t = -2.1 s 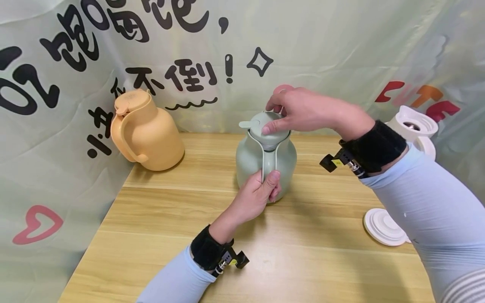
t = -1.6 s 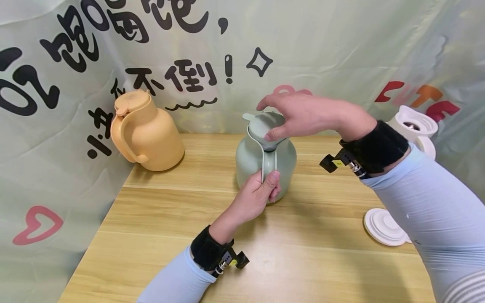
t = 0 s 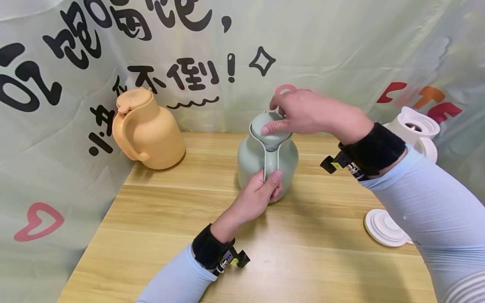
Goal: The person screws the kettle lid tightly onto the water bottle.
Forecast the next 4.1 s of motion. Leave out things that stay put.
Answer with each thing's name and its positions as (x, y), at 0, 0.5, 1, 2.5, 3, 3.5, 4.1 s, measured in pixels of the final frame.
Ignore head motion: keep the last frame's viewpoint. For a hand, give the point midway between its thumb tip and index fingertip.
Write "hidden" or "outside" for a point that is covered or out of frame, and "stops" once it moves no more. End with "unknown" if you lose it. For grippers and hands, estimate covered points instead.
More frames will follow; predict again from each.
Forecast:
right hand: (272, 122) (266, 124) (268, 126) (269, 127) (261, 125) (274, 127) (275, 129)

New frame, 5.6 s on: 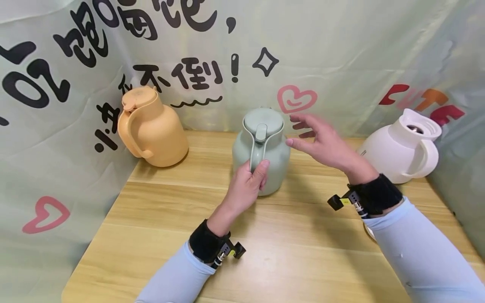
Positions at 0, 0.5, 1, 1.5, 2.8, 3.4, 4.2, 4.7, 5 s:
green thermos kettle: (261, 157) (240, 147) (220, 139) (209, 132) stops
green kettle lid: (263, 121) (237, 111) (213, 103) (200, 98) stops
white thermos kettle: (397, 151) (397, 151) (397, 151) (397, 151) (397, 151) (397, 151) (397, 150) (389, 150) (373, 149)
left hand: (271, 170) (241, 154) (216, 142) (202, 133) (225, 153) (250, 179) (252, 190) stops
right hand: (292, 129) (293, 149) (295, 161) (298, 166) (320, 167) (375, 151) (434, 154) (417, 155) (398, 156)

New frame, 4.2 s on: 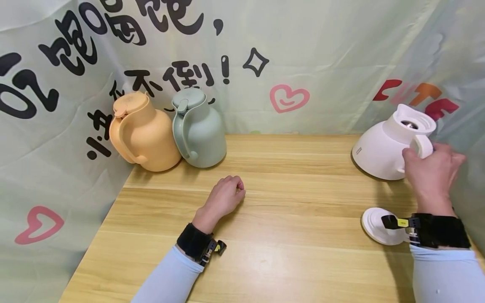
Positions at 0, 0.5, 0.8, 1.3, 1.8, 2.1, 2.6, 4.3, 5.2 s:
white thermos kettle: (391, 146) (383, 147) (367, 146) (335, 149) (304, 153) (282, 158) (269, 162) stops
white kettle lid: (383, 226) (383, 226) (383, 226) (383, 226) (383, 226) (383, 226) (383, 226) (373, 217) (332, 184)
left hand: (247, 192) (245, 190) (245, 191) (248, 189) (259, 182) (270, 173) (273, 167) (273, 177) (272, 177)
right hand: (428, 150) (411, 152) (392, 153) (359, 152) (321, 157) (296, 165) (276, 177) (373, 213) (340, 186)

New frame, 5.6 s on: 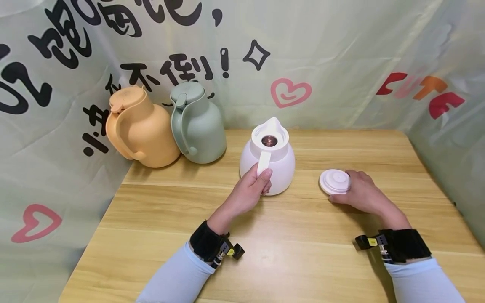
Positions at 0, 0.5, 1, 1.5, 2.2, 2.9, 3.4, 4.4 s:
white thermos kettle: (268, 161) (267, 161) (269, 163) (270, 162) (269, 163) (268, 163) (274, 165) (279, 165)
white kettle lid: (334, 182) (333, 173) (317, 172) (315, 165) (315, 159) (320, 133) (307, 111) (280, 134)
left hand: (274, 175) (275, 176) (280, 178) (280, 178) (280, 178) (280, 179) (286, 181) (295, 183)
right hand: (342, 186) (338, 177) (326, 173) (324, 164) (323, 161) (334, 131) (320, 105) (280, 134)

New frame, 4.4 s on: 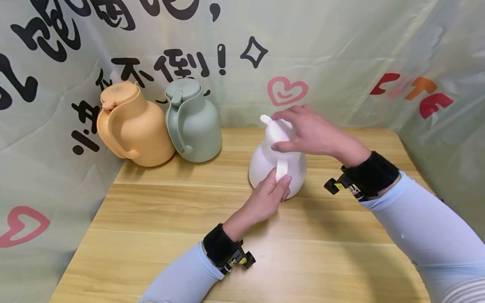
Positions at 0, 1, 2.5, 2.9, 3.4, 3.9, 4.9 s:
left hand: (293, 182) (300, 183) (300, 181) (300, 182) (300, 181) (301, 181) (283, 179)
right hand: (278, 133) (281, 134) (288, 137) (290, 137) (291, 139) (290, 133) (287, 139)

